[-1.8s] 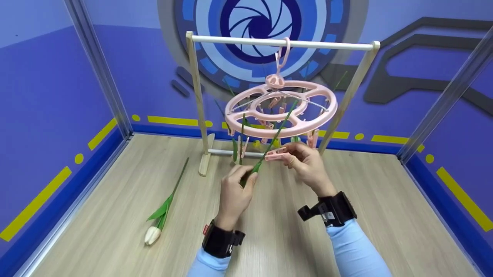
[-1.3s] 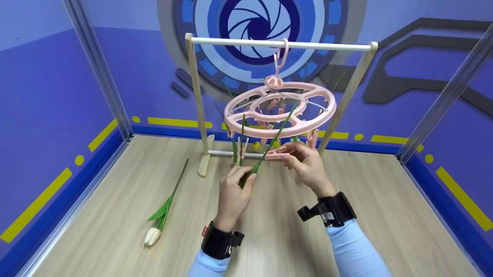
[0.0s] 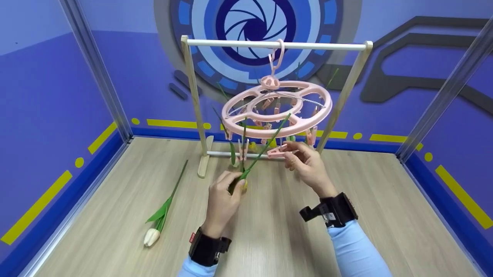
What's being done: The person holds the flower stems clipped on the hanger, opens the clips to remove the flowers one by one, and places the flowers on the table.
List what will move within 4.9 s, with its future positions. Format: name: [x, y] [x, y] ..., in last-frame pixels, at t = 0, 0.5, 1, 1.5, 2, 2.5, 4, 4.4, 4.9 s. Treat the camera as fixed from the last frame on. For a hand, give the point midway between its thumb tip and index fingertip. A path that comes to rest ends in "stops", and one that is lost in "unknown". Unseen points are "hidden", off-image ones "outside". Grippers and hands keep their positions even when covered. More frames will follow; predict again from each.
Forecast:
white tulip: [245, 174] [240, 176] [232, 178] [219, 182] [210, 184] [196, 182] [187, 184] [187, 189] [185, 193]
left hand: [248, 180] [241, 183] [233, 186] [221, 187] [213, 188] [198, 187] [190, 189] [191, 194] [189, 199]
right hand: [287, 152] [288, 155] [288, 175] [283, 188] [283, 189] [282, 190] [278, 191] [267, 197] [252, 209]

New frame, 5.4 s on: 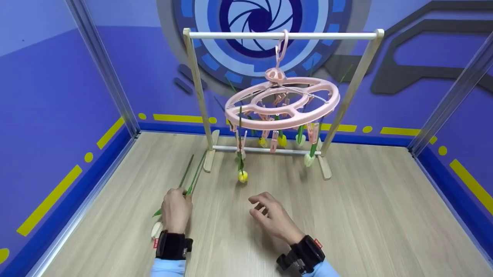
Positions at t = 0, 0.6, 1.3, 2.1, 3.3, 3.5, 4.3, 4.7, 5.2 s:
white tulip: [190, 191] [189, 194] [188, 194] [180, 196] stops
left hand: [192, 197] [192, 200] [193, 200] [180, 191] [193, 205] [194, 202] [222, 185] [231, 176] [239, 164]
right hand: [252, 208] [249, 213] [247, 214] [252, 209] [254, 206] [257, 203] [270, 187] [273, 179] [270, 170]

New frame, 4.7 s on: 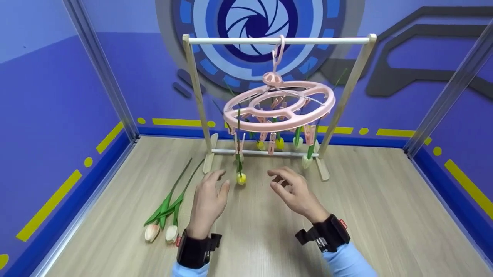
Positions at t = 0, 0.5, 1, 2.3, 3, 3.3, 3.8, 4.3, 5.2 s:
yellow tulip: [240, 158] [240, 158] [240, 158] [254, 165] [257, 169] [258, 169] [259, 169] [260, 172] [263, 173]
left hand: [230, 178] [238, 166] [242, 159] [257, 165] [262, 167] [262, 168] [265, 173] [266, 182] [266, 183]
right hand: [271, 181] [269, 172] [266, 166] [267, 152] [266, 151] [267, 153] [274, 152] [277, 152] [280, 154]

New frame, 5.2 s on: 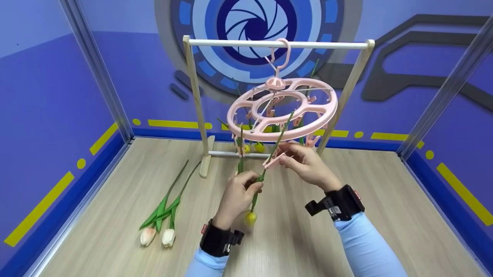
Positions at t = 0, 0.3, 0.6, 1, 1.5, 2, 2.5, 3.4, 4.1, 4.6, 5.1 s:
yellow tulip: [262, 175] [262, 176] [262, 176] [261, 176] [261, 176] [261, 177] [261, 177] [259, 178] [259, 179] [253, 180] [242, 183]
left hand: [265, 185] [265, 185] [265, 185] [265, 185] [265, 185] [265, 185] [265, 185] [264, 186] [263, 186] [258, 186] [246, 189]

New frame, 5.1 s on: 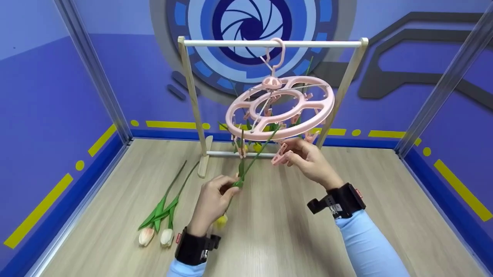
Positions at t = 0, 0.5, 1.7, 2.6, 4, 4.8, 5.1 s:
yellow tulip: [240, 182] [228, 188] [207, 182] [200, 182] [202, 193] [202, 198] [202, 201]
left hand: [243, 188] [234, 195] [213, 187] [205, 189] [207, 197] [204, 202] [203, 205]
right hand: [286, 153] [286, 153] [285, 181] [276, 193] [261, 203] [255, 208] [251, 213]

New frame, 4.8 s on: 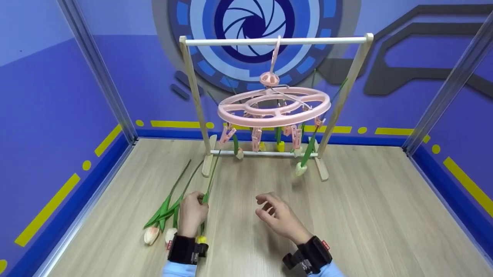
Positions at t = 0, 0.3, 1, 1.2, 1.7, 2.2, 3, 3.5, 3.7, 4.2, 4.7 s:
left hand: [208, 201] [207, 204] [205, 207] [206, 207] [205, 204] [207, 199] [221, 181] [229, 162] [232, 155] [232, 142] [236, 140]
right hand: [258, 207] [255, 213] [253, 216] [254, 215] [256, 212] [260, 209] [279, 192] [281, 181] [282, 177] [279, 171] [271, 166]

